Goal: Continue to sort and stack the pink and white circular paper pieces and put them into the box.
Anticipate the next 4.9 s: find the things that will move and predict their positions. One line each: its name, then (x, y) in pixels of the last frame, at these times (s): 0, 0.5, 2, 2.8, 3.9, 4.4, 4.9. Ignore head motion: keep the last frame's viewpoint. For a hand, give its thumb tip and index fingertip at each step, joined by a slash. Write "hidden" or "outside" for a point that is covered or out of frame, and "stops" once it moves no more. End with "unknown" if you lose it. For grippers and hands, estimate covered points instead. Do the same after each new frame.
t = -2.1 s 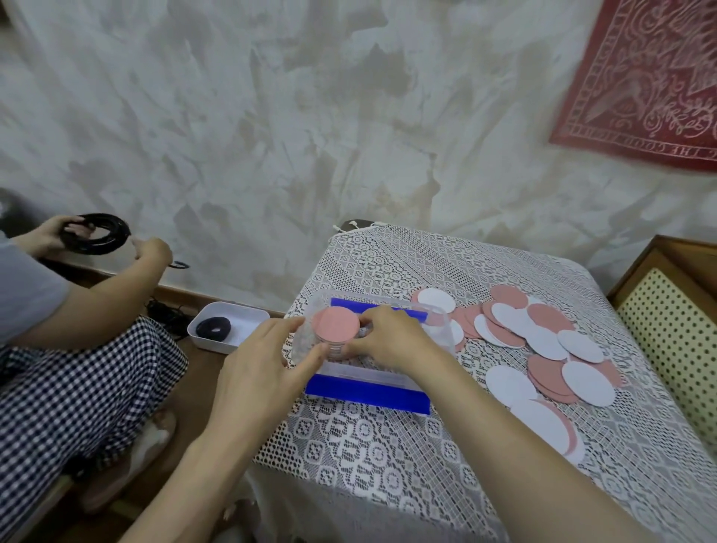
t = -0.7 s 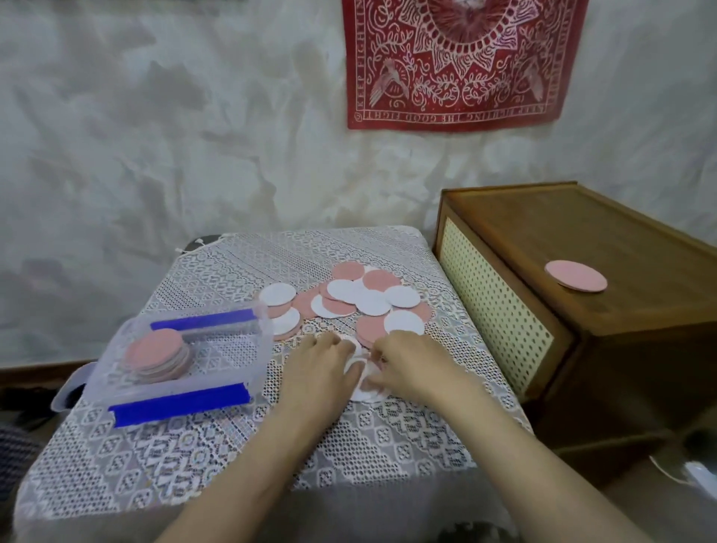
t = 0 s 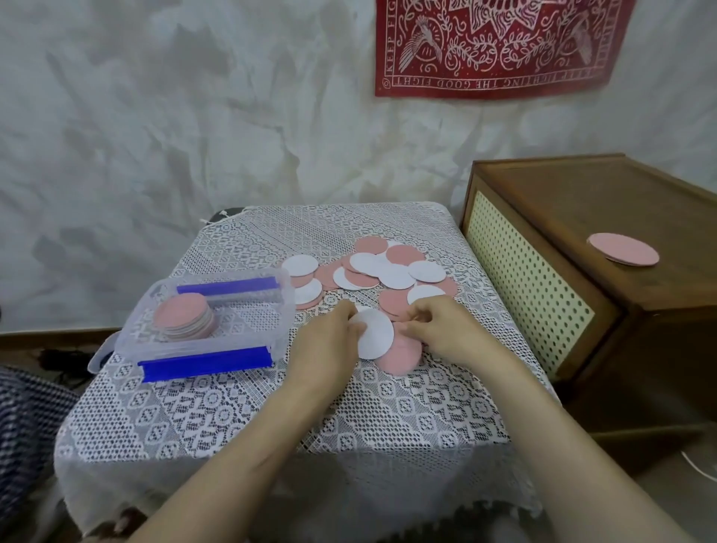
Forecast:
small stack of pink and white paper circles: (371, 334) (365, 349) (361, 325) (356, 335) (195, 305) (181, 306) (176, 307)
left hand: (357, 316)/(354, 323) (358, 334)/(360, 336) (349, 317)/(355, 310) (343, 326)/(345, 324) (132, 318)/(119, 318) (131, 323)/(125, 304) (137, 324)/(129, 307)
right hand: (397, 326)/(399, 329) (378, 332)/(384, 337) (376, 319)/(375, 315) (374, 326)/(370, 324) (225, 297)/(221, 290) (203, 292)/(202, 285) (200, 320)/(202, 302)

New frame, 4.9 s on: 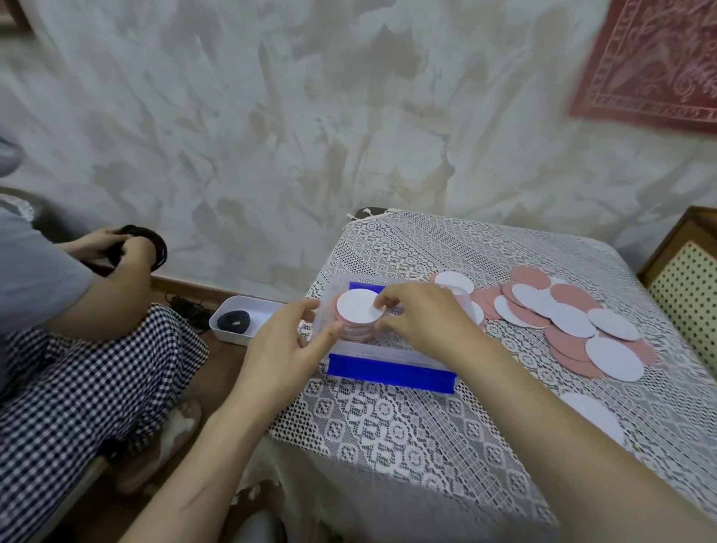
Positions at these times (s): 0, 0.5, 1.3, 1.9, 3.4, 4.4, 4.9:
small stack of pink and white paper circles: (592, 420) (592, 420) (592, 420) (594, 422) (573, 405) (554, 389) (566, 390)
white paper circle: (614, 358) (614, 358) (614, 358) (614, 358) (614, 358) (598, 363) (562, 383)
left hand: (341, 318)/(321, 295) (340, 319)/(326, 301) (444, 325)/(419, 305) (596, 412)/(568, 384) (564, 382)/(552, 392) (534, 375)/(546, 350) (544, 365)/(563, 356)
right hand: (376, 322)/(375, 303) (374, 319)/(370, 300) (494, 328)/(494, 324) (595, 422)/(595, 395) (580, 384)/(588, 391) (611, 368)/(629, 357) (571, 385)/(577, 392)

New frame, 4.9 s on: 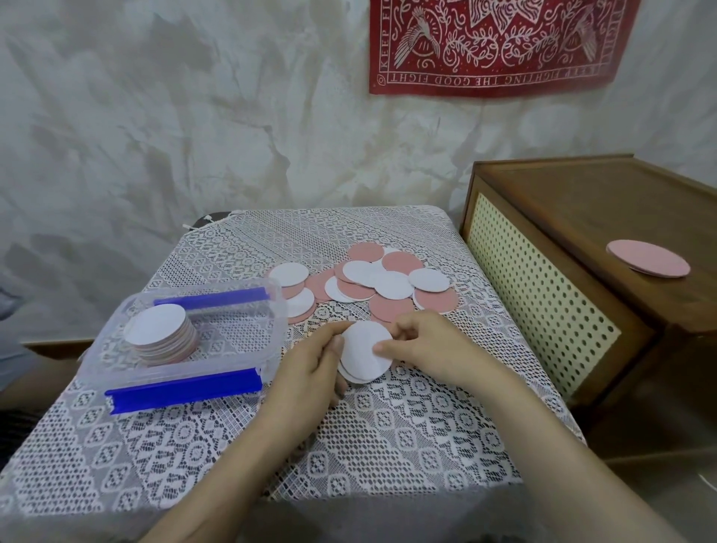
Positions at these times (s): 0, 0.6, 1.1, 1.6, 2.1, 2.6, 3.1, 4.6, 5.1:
clear plastic box with blue latches: (187, 345) (187, 345) (187, 345) (187, 345) (187, 345) (187, 345) (187, 345) (187, 345) (220, 361)
small stack of pink and white paper circles: (363, 355) (353, 353) (350, 361) (360, 357) (360, 356) (361, 354) (354, 368) (227, 344) (287, 347)
white paper circle: (366, 348) (353, 352) (351, 360) (349, 354) hidden hidden hidden hidden hidden
pink paper circle: (391, 308) (391, 308) (386, 325) (372, 358) (361, 357) (361, 355) hidden hidden hidden
left hand: (339, 337)/(358, 323) (334, 347)/(344, 319) (329, 354)/(342, 327) (338, 347)/(353, 325) (338, 354)/(355, 337) (337, 354)/(349, 351) (328, 371)/(329, 367) (85, 383)/(59, 401) (144, 397)/(103, 372)
right hand: (370, 349)/(383, 353) (393, 325)/(387, 323) (381, 348)/(392, 327) (388, 342)/(393, 342) (380, 351)/(380, 344) (378, 349)/(376, 345) (381, 356)/(372, 350) (259, 340)/(255, 338) (313, 344)/(310, 346)

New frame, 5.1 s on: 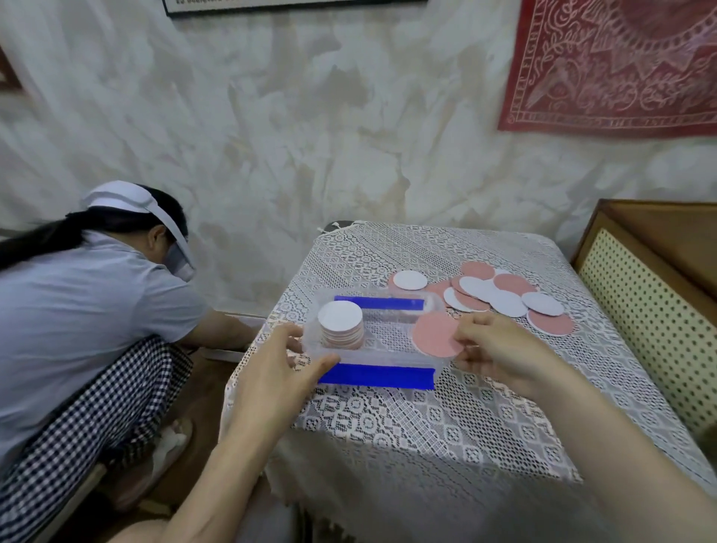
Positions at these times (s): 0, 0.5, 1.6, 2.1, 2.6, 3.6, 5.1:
small stack of pink and white paper circles: (438, 335) (357, 311) (341, 311) stops
left hand: (336, 351)/(306, 328) (360, 342)/(317, 292) (358, 344)/(318, 289) (356, 341)/(331, 303) (354, 327)/(327, 296) (523, 338)/(506, 322) (488, 348)/(486, 348)
right hand: (452, 338)/(452, 339) (379, 306)/(374, 300) (349, 321)/(345, 306) (384, 317)/(378, 314) (442, 326)/(435, 326) (535, 310)/(535, 307) (506, 329)/(500, 330)

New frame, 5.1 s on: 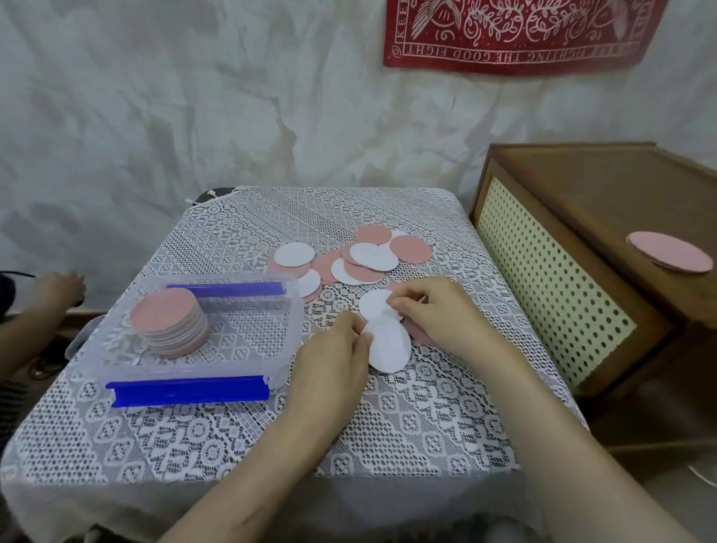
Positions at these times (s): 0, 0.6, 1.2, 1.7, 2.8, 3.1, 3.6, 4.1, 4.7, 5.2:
small stack of pink and white paper circles: (385, 344) (377, 347) (379, 356) (369, 368) (380, 335) (382, 332) (385, 334) (384, 333) (389, 357) (289, 344)
left hand: (368, 330)/(366, 330) (353, 332)/(358, 337) (363, 346)/(363, 338) (348, 351)/(351, 341) (354, 329)/(368, 309) (358, 326)/(373, 302) (362, 328)/(374, 309) (358, 332)/(376, 323) (365, 358)/(369, 324) (213, 354)/(216, 336)
right hand: (392, 302)/(386, 304) (418, 283)/(419, 280) (385, 326)/(390, 328) (385, 324)/(389, 318) (400, 330)/(398, 326) (389, 329)/(389, 323) (396, 331)/(400, 331) (410, 322)/(396, 324) (412, 341)/(405, 344) (323, 335)/(313, 327)

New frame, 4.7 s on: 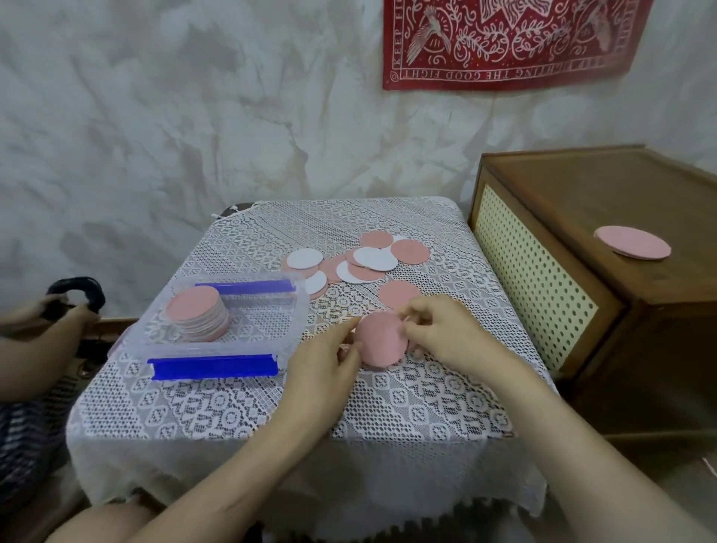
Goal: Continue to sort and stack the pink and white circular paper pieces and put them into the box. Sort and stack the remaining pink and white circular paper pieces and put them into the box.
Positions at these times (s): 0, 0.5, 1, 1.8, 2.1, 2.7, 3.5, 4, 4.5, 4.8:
clear plastic box with blue latches: (218, 325) (218, 325) (218, 325) (218, 325) (218, 325) (222, 323) (243, 331) (242, 338) (232, 341) (222, 339)
small stack of pink and white paper circles: (380, 339) (292, 325) (202, 298) (183, 299) (184, 298) (182, 297) (190, 327) (219, 361) (255, 356) (254, 348)
left hand: (360, 341)/(364, 312) (231, 330)/(234, 318) (159, 322)/(147, 302) (159, 322)/(147, 299) (160, 324)/(148, 299) (169, 321)/(148, 291) (159, 306)/(179, 313) (177, 328)/(187, 324) (185, 329)/(163, 306) (185, 326)/(158, 294)
right hand: (402, 328)/(395, 329) (322, 319)/(313, 312) (234, 291)/(227, 285) (202, 301)/(204, 296) (204, 307)/(205, 297) (273, 312)/(291, 280) (279, 312)/(300, 288) (284, 321)/(291, 303) (312, 309)/(297, 302) (279, 327)/(289, 304)

